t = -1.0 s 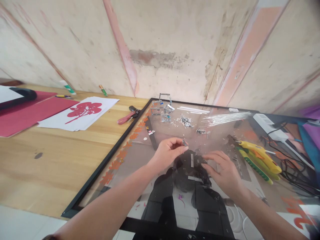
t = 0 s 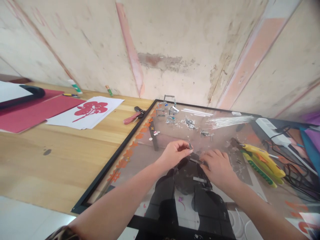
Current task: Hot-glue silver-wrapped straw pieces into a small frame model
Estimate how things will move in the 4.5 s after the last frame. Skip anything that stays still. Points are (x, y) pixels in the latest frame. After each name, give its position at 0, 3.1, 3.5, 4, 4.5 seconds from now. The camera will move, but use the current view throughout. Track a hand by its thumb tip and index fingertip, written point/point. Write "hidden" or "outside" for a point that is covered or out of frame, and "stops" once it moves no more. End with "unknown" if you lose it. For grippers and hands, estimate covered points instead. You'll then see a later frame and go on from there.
yellow hot glue gun: (262, 157) (239, 142) (234, 153) (221, 158) (216, 159)
silver-wrapped straw piece: (190, 147) (191, 155) stops
left hand: (193, 151)/(193, 150) (193, 159)/(192, 157) (192, 159)/(192, 157) stops
right hand: (203, 163)/(201, 162) (241, 156)/(238, 150) (232, 164)/(226, 159) (222, 167)/(215, 161) (218, 166)/(216, 169)

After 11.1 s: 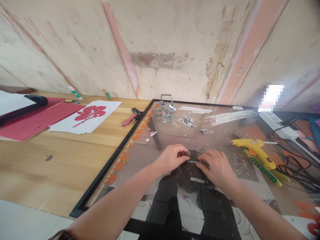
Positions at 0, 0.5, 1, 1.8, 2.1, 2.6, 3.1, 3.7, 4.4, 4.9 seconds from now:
left hand: (188, 157)/(190, 157) (189, 158)/(190, 158) (189, 157)/(190, 158) (188, 158)/(190, 158) (189, 159)/(191, 159) (189, 158)/(190, 158) (188, 159)/(191, 158) (189, 158)/(191, 157) (188, 151)/(187, 147) (189, 154)/(188, 150)
right hand: (200, 163)/(200, 162) (199, 162)/(201, 164) (199, 162)/(201, 164) (200, 162)/(201, 164) (199, 161)/(201, 164) (200, 162)/(201, 164) (199, 162)/(201, 164) (200, 162)/(202, 164) (228, 149)/(230, 146) (255, 154)/(262, 152)

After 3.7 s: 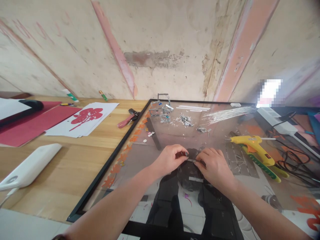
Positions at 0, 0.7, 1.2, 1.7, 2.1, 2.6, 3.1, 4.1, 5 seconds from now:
yellow hot glue gun: (253, 145) (253, 145) (250, 142) (256, 134) (235, 148) (221, 158) (220, 157) stops
silver-wrapped straw piece: (186, 154) (182, 148) stops
left hand: (186, 157)/(189, 156) (184, 151)/(184, 147) (186, 154)/(185, 150) stops
right hand: (197, 161)/(199, 163) (226, 147)/(227, 144) (254, 151)/(260, 148) (258, 145)/(264, 137) (232, 159)/(228, 156) (219, 165)/(214, 162) (219, 163)/(217, 161) (219, 162)/(216, 158) (218, 162)/(217, 162)

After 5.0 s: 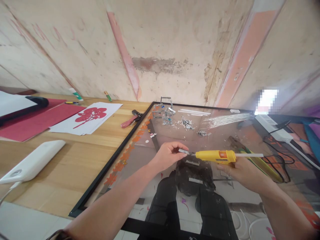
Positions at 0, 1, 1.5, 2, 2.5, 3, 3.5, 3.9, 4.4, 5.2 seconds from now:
yellow hot glue gun: (218, 157) (241, 147) (248, 147) (252, 147) (256, 151) stops
silver-wrapped straw piece: (183, 151) (182, 152) (182, 153) (183, 156) (184, 157) (185, 157) (184, 157) (185, 157) (187, 156) (188, 157)
left hand: (187, 155)/(187, 151) (185, 154)/(186, 152) (184, 156)/(185, 154) (184, 159)/(188, 158) (184, 159)/(189, 157) (186, 160)/(190, 158) (187, 160)/(190, 159) (187, 160)/(192, 155) stops
right hand: (218, 164)/(216, 164) (243, 154)/(241, 151) unknown

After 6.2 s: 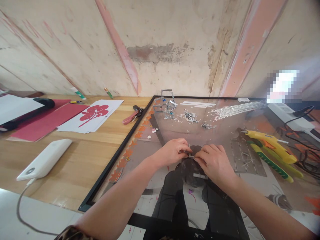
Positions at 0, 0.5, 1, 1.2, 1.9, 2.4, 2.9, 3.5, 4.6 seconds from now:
left hand: (188, 154)/(193, 154) (188, 155)/(193, 155) (188, 155)/(193, 155) (187, 155)/(194, 153) (184, 152)/(190, 148) (186, 152)/(190, 149) (187, 155)/(188, 156) (187, 155)/(188, 156) (184, 150)/(184, 148)
right hand: (198, 156)/(198, 160) (197, 157)/(199, 160) (197, 157)/(198, 159) (197, 158)/(197, 158) (205, 160)/(205, 159) (204, 159)/(203, 159) (200, 158)/(199, 159) (199, 157)/(198, 159) (200, 162)/(196, 164)

